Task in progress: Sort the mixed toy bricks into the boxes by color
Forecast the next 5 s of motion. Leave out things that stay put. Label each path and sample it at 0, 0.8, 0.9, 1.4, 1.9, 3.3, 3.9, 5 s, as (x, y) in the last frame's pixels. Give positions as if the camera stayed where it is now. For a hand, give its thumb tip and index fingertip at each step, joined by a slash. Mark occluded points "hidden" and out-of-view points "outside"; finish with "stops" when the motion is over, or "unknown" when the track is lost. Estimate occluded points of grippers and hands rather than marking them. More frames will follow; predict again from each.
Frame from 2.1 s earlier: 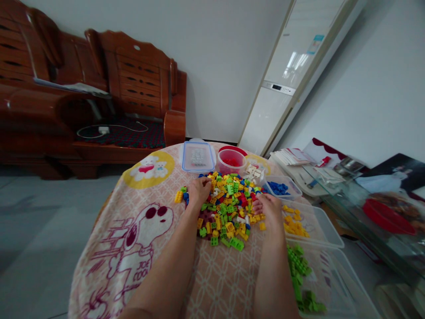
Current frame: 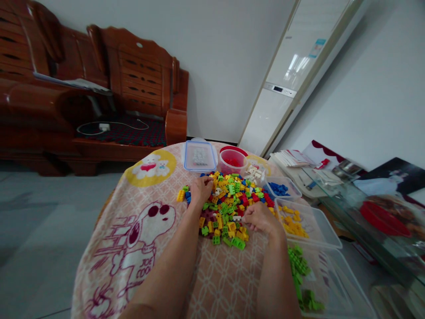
right hand: (244, 219)/(245, 221) (254, 194)/(253, 195) (242, 206)/(243, 209) (235, 220)/(233, 215) (241, 214)/(242, 217) (270, 191)/(275, 181) (236, 219)/(234, 218) (253, 193)/(252, 193)

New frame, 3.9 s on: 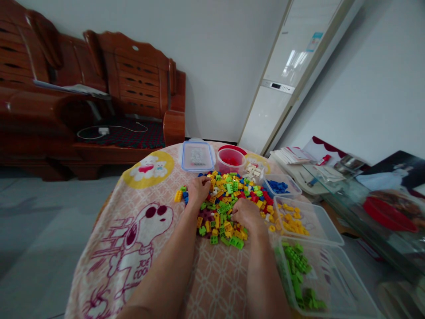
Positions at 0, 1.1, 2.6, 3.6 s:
clear plastic box of green bricks: (319, 280) (319, 280) (319, 280) (309, 273)
small white toy brick: (244, 216) (244, 216) (262, 181) hidden
right hand: (235, 219)/(233, 217) (251, 191)/(250, 191) (261, 186)/(265, 179) (338, 239)/(343, 232)

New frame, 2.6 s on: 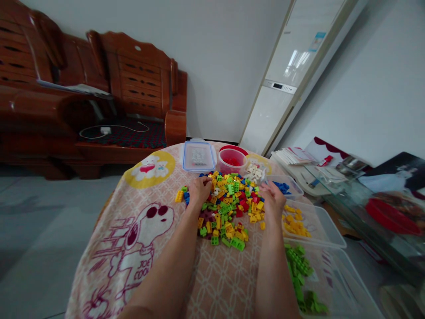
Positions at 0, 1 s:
clear plastic box of green bricks: (323, 282) (311, 276)
right hand: (263, 186)/(266, 180) (341, 242)/(346, 234)

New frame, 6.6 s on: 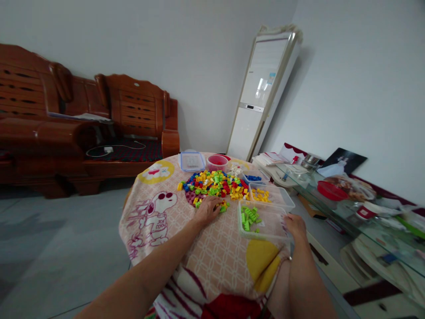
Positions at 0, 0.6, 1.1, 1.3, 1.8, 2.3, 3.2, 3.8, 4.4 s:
left hand: (220, 207)/(224, 203) (219, 205)/(223, 202) (219, 206)/(223, 203) (220, 207)/(224, 205) (220, 207)/(224, 204) (222, 207)/(225, 204) (233, 208)/(236, 201) (230, 207)/(232, 208) (235, 208)/(237, 207)

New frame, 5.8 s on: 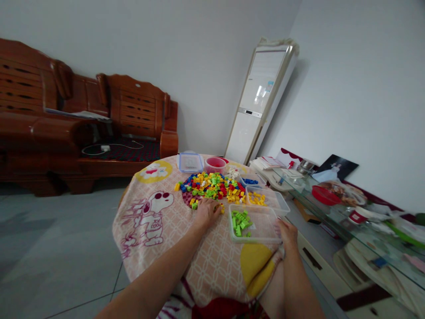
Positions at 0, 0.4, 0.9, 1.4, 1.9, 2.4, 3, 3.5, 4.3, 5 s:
left hand: (219, 207)/(220, 206) (218, 209)/(219, 206) (216, 210)/(219, 207) (228, 210)/(232, 207) (222, 208)/(227, 203) (210, 203)/(211, 199) (209, 204)/(212, 202) (231, 216)/(238, 215) (210, 201)/(212, 199) (209, 203)/(213, 199)

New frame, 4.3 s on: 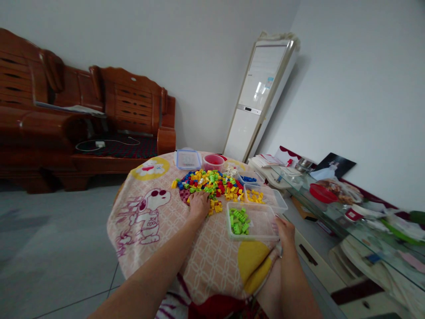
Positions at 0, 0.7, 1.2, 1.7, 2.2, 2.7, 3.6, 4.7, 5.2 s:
left hand: (208, 199)/(210, 196) (207, 201)/(210, 197) (217, 201)/(221, 201) (226, 210)/(232, 208) (207, 200)/(210, 198) (208, 200)/(211, 199) (222, 206)/(226, 202) (214, 201)/(215, 200) (228, 209)/(233, 203)

